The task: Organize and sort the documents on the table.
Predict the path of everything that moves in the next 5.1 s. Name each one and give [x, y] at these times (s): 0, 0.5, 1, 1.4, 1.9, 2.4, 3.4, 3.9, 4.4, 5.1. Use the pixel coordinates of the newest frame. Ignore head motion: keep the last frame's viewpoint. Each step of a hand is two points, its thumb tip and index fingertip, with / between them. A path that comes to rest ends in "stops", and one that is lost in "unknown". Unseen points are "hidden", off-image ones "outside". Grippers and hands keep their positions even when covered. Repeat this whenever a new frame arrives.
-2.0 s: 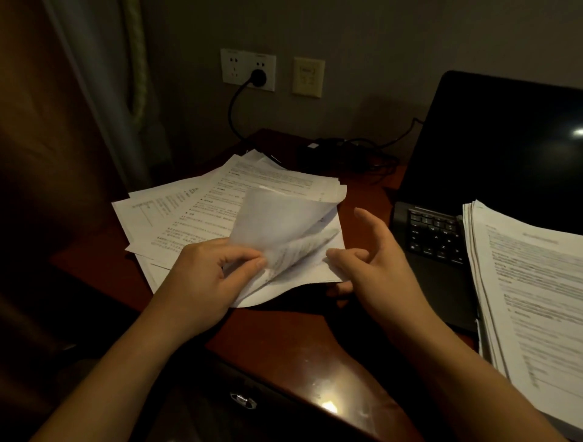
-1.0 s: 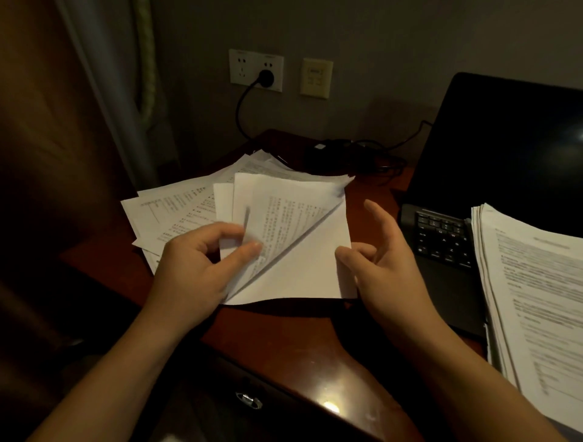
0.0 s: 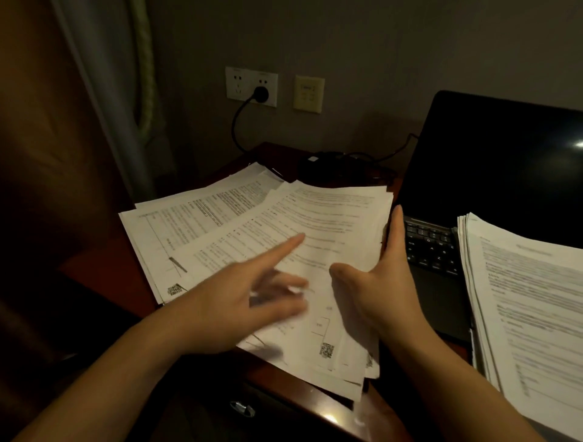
sheaf of printed text pages: [296, 264] [328, 213] [344, 161] [345, 191] [344, 193] [357, 216] [516, 316] [502, 324] [520, 298] [520, 298]
sheaf of contract pages with title and QR code: [196, 219] [196, 219] [196, 219] [196, 219] [196, 219] [196, 219] [196, 219] [196, 219] [196, 219] [227, 239]
left hand: [308, 306]/[306, 225] [257, 183]/[264, 186] [258, 155]/[255, 131] [273, 170]/[273, 151] [246, 183]/[264, 181] [275, 187]/[294, 189] [517, 284]/[503, 220] [506, 284]/[501, 284] [447, 291]/[441, 241] [246, 221]/[240, 215]
right hand: [335, 267]/[394, 196] [371, 231]/[422, 167] [412, 179]/[445, 147] [403, 193]/[437, 158] [403, 196]/[436, 167] [414, 220]/[436, 193] outside outside [526, 305]/[509, 289] [275, 251]/[278, 239]

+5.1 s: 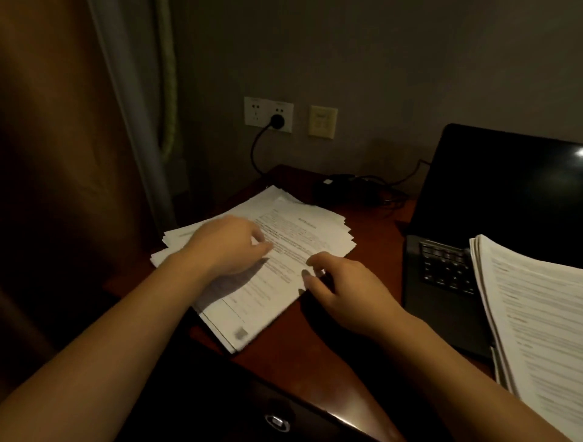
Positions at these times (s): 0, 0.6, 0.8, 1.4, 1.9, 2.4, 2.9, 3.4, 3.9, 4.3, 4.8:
sheaf of contract pages with title and QR code: [264, 260] [297, 269] [310, 263] [315, 269] [324, 270] [328, 271] [325, 277] [342, 270] [336, 271] [335, 268] [331, 265]
left hand: [273, 242]/[266, 236] [301, 261]/[274, 235] [305, 253]/[286, 231] [328, 325]/[329, 279] [306, 309]/[310, 254] [309, 297]/[309, 247] [290, 283]/[308, 285] [310, 284]/[313, 232] [317, 332]/[318, 270] [295, 292]/[313, 271] [312, 318]/[318, 275]
right hand: [304, 270]/[305, 258] [348, 262]/[354, 242] [342, 299]/[352, 246] [328, 300]/[350, 242] [335, 295]/[361, 241] [333, 290]/[361, 241] [331, 297]/[357, 242] [335, 289]/[361, 240] [330, 286]/[358, 239] [335, 286]/[361, 237] [329, 287]/[357, 236]

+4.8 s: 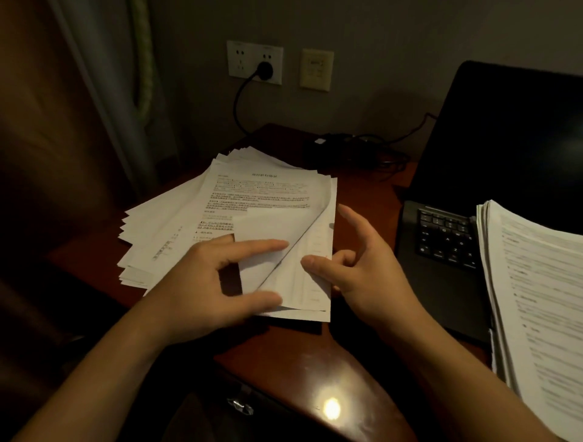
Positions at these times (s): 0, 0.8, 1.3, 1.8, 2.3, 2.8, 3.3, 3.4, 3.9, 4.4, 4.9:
sheaf of contract pages with title and QR code: [257, 232] [258, 231] [263, 231] [264, 231] [263, 226] [255, 214] [255, 219] [256, 221] [241, 226] [243, 231] [254, 231]
left hand: [279, 295]/[288, 245] [268, 263]/[247, 274] [257, 246]/[254, 272] [242, 245]/[246, 234] [271, 258]/[269, 209] [248, 255]/[209, 166] [236, 248]/[215, 182] [236, 253]/[220, 191] [269, 276]/[270, 194] [277, 287]/[287, 251] [239, 241]/[237, 199]
right hand: [303, 259]/[341, 201] [316, 256]/[344, 199] [328, 242]/[356, 196] [329, 237]/[358, 189] [323, 238]/[360, 185] [320, 228]/[358, 181] [289, 270]/[340, 198] [284, 276]/[336, 203] [325, 265]/[361, 194] [310, 260]/[348, 196] [319, 259]/[358, 194]

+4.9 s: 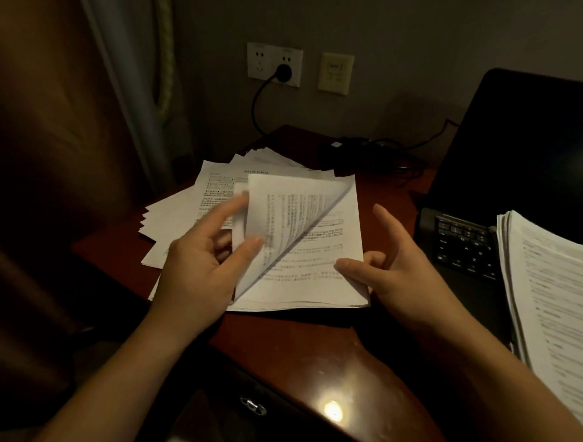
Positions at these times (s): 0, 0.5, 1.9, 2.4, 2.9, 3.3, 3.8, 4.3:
sheaf of contract pages with title and QR code: [273, 232] [266, 232] [268, 231] [288, 240] [308, 238] [324, 165] [334, 164] [365, 191]
left hand: [258, 241]/[259, 200] [283, 277]/[296, 237] [280, 265]/[296, 252] [312, 322]/[327, 309] [294, 248]/[309, 228] [250, 143]/[264, 134] [259, 167]/[268, 150] [298, 189]/[311, 180]
right hand: [337, 263]/[377, 199] [333, 257]/[375, 202] [367, 221]/[401, 193] [352, 259]/[398, 194] [362, 247]/[437, 168] [402, 212]/[432, 156] [405, 186]/[439, 145] [439, 218]/[447, 197]

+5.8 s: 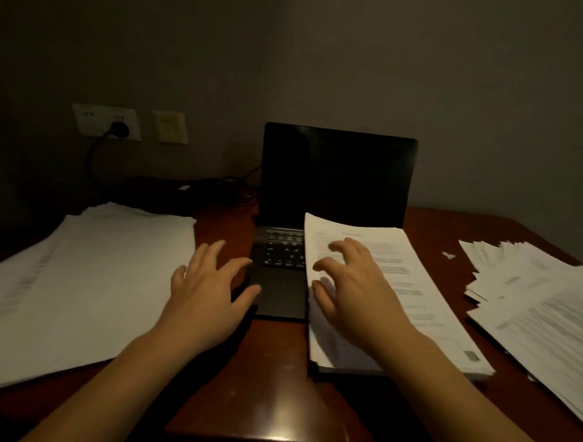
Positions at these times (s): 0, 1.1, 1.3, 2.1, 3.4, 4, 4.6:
sheaf of contract pages and data tables: [105, 287] [128, 293] [129, 288] [54, 186] [93, 206] [129, 243] [142, 266]
left hand: [259, 279]/[251, 249] [57, 244]/[59, 245] [76, 261]/[78, 270] outside/[20, 221] outside/[34, 185] [56, 203]/[86, 195] [152, 189]/[196, 129]
right hand: [311, 278]/[311, 261] [163, 293]/[174, 264] [164, 292]/[175, 262] [178, 246]/[185, 234] [202, 257]/[207, 246] [169, 242]/[169, 238] [162, 216]/[167, 212]

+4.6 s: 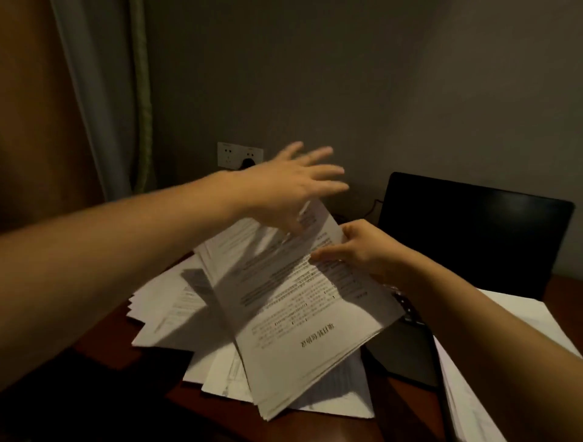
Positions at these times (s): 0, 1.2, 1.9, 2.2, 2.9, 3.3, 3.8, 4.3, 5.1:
sheaf of contract pages and data tables: [291, 301] [304, 229] [305, 333] [302, 329] [314, 217] [309, 223] [310, 214] [349, 258] [531, 380]
left hand: [302, 231]/[347, 183] [260, 225]/[261, 226] [254, 268]/[248, 267] [267, 307]/[272, 294] [250, 201]/[255, 206] [263, 210]/[262, 212] [277, 227]/[278, 220] [314, 266]/[321, 254] [462, 331]/[452, 310]
right hand: [311, 257]/[313, 253] [343, 242]/[355, 229] [345, 309]/[359, 254] [345, 304]/[359, 256] [354, 222]/[353, 217] [350, 229]/[348, 222] [343, 220]/[352, 203] [382, 254]/[377, 241] outside

